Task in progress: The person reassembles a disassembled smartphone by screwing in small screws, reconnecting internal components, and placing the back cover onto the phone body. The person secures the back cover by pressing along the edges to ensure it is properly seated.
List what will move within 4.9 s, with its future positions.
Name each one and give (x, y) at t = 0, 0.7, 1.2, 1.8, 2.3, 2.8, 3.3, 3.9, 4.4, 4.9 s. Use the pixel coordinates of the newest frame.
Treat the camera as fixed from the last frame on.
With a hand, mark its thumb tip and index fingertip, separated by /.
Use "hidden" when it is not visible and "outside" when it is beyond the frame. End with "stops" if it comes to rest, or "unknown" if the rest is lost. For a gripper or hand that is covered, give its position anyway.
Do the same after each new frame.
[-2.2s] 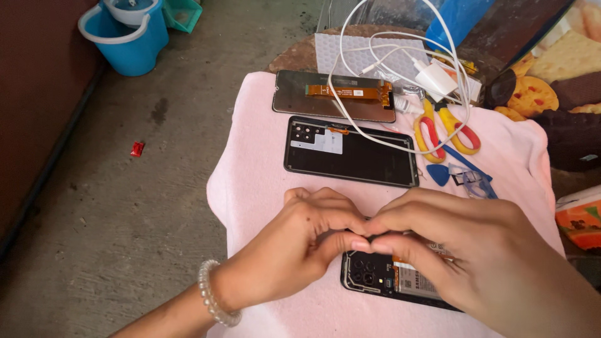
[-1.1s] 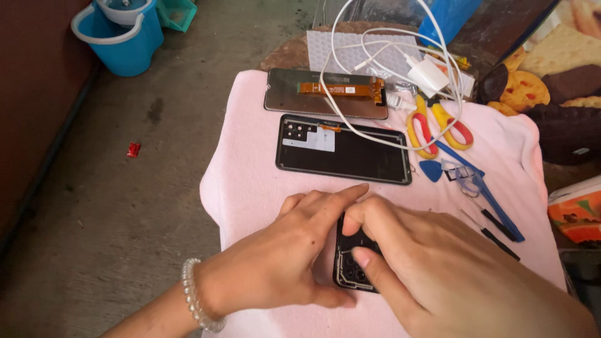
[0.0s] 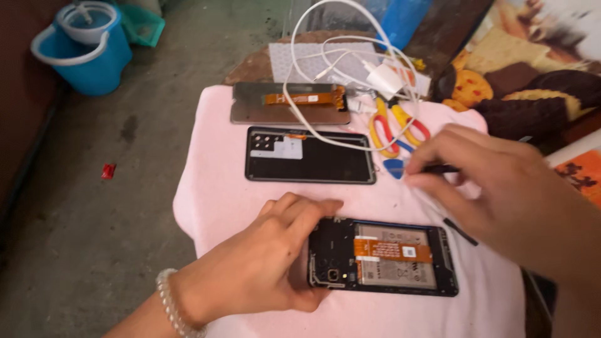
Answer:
smartphone body: (382, 256) (406, 248) (372, 241) (392, 222) (343, 275) (339, 281) (337, 292) (328, 314) stops
black phone back cover: (310, 156) (310, 156) (310, 156) (315, 156) (311, 184) (368, 223) (342, 245) (346, 257) (350, 258) (355, 257)
left hand: (318, 298)/(334, 208) (328, 277)/(333, 232) (318, 228)/(318, 219) (293, 194)/(275, 117) (274, 209)/(289, 163) (283, 233)/(334, 209) (305, 264)/(338, 238) (285, 267)/(320, 257) (290, 272)/(319, 265) (299, 281)/(323, 270)
right hand: (396, 186)/(399, 167) (431, 312)/(413, 245) (419, 264)/(415, 237) (430, 238)/(424, 212) (375, 295)/(368, 277) (377, 283)/(381, 261) (372, 294)/(346, 262) (351, 310)/(335, 293) (352, 320)/(333, 299) (355, 321)/(340, 297)

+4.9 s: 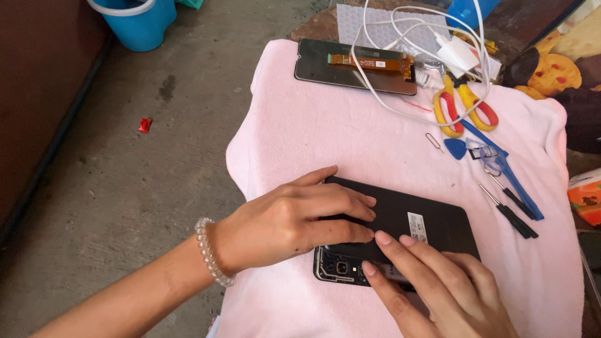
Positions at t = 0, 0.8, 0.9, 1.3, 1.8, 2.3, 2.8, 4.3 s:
smartphone body: (380, 268) (380, 268) (380, 268) (380, 268) (380, 268) (380, 268) (380, 268) (408, 259)
black phone back cover: (396, 230) (394, 233) (395, 233) (395, 238) (399, 238) (402, 243) (399, 238) (403, 246)
left hand: (337, 245)/(365, 237) (335, 247)/(360, 244) (335, 247)/(360, 242) (338, 249)/(364, 242) (343, 251)/(361, 238) (342, 248)/(365, 239) (342, 246)/(364, 235) (338, 302)/(371, 231)
right hand: (386, 293)/(374, 269) (379, 284)/(375, 273) (376, 283)/(375, 274) (375, 289)/(374, 282) (370, 284)/(366, 281) (381, 309)/(374, 296) (384, 302)/(375, 280) (427, 302)/(423, 223)

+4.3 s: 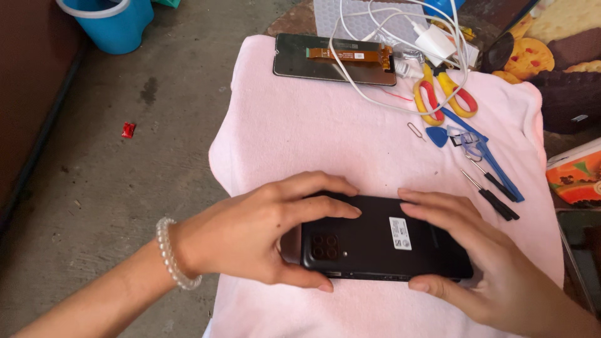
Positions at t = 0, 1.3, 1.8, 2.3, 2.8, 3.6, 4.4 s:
smartphone body: (387, 249) (378, 189) (380, 187) (379, 184) stops
black phone back cover: (387, 236) (377, 178) (379, 176) (378, 172) (377, 170) stops
left hand: (323, 296)/(353, 223) (330, 184)/(335, 176) (332, 177)/(339, 175) (334, 170)/(339, 175) (333, 168)/(338, 176) (312, 154)/(335, 171) (314, 160)/(337, 173)
right hand: (413, 289)/(406, 211) (402, 208)/(385, 177) (405, 205)/(387, 181) (407, 201)/(387, 177) (407, 196)/(383, 172) (412, 197)/(384, 172) (406, 195)/(382, 171)

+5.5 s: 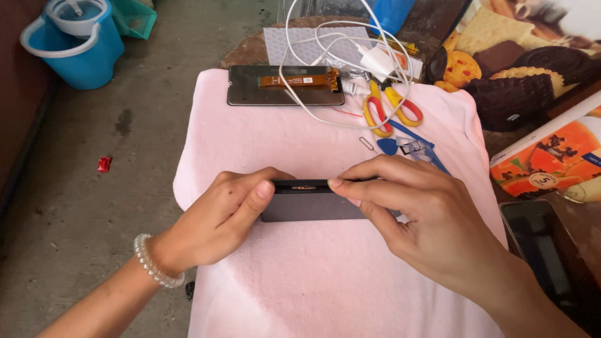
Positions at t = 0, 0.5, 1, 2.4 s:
smartphone body: (333, 200) (330, 188) (335, 183) (313, 180)
black phone back cover: (333, 184) (330, 162) hidden hidden
left hand: (272, 180)/(296, 189) (273, 160)/(281, 187) (277, 130)/(278, 180) (282, 127)/(285, 181)
right hand: (357, 203)/(338, 189) (349, 181)/(333, 161) (355, 168)/(339, 152) (326, 219)/(333, 145)

